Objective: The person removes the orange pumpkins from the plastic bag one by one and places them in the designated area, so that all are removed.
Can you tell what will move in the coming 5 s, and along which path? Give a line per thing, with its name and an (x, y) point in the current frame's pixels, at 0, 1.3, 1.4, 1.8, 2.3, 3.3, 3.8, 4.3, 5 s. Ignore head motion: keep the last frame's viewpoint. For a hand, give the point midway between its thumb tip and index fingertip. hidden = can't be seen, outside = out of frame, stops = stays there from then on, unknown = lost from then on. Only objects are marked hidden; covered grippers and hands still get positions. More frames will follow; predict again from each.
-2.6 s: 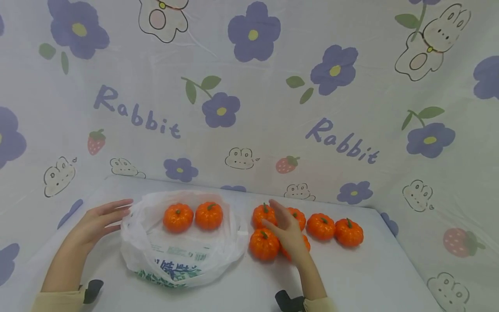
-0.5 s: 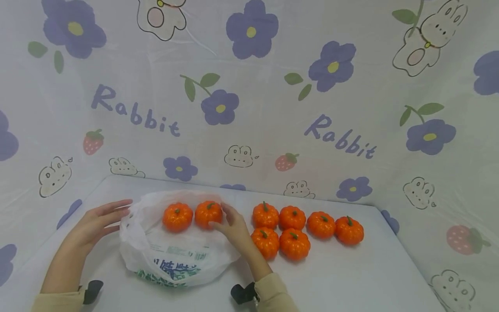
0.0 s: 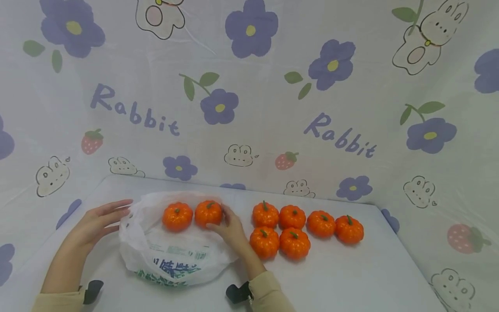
small orange pumpkin: (208, 214) (211, 217) (211, 217) (220, 215) (241, 215) (309, 227) (323, 238) (323, 247) (323, 246)
right hand: (222, 207) (224, 207) (225, 208) (233, 208) (255, 208) (317, 220) (330, 231) (329, 236) (326, 214)

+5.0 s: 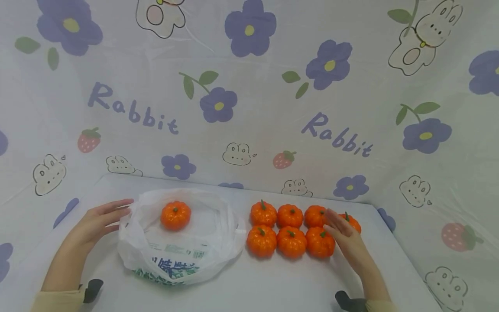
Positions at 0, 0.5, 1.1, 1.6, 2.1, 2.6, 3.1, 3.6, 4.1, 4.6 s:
right hand: (323, 211) (307, 194) (273, 189) (246, 191) (229, 194) (212, 203) (203, 207) (198, 208) (195, 207) (194, 207)

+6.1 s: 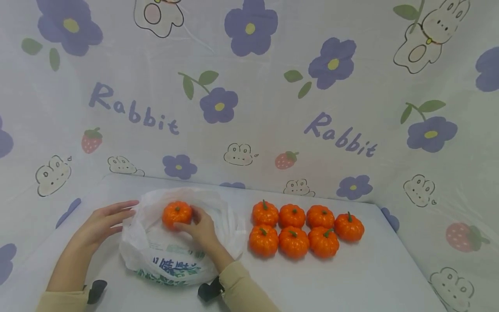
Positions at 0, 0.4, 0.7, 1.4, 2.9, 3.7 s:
small orange pumpkin: (177, 215) (178, 216) (182, 216) (204, 208) (310, 221) (356, 240)
right hand: (193, 208) (194, 208) (198, 207) (219, 202) (317, 214) (358, 231)

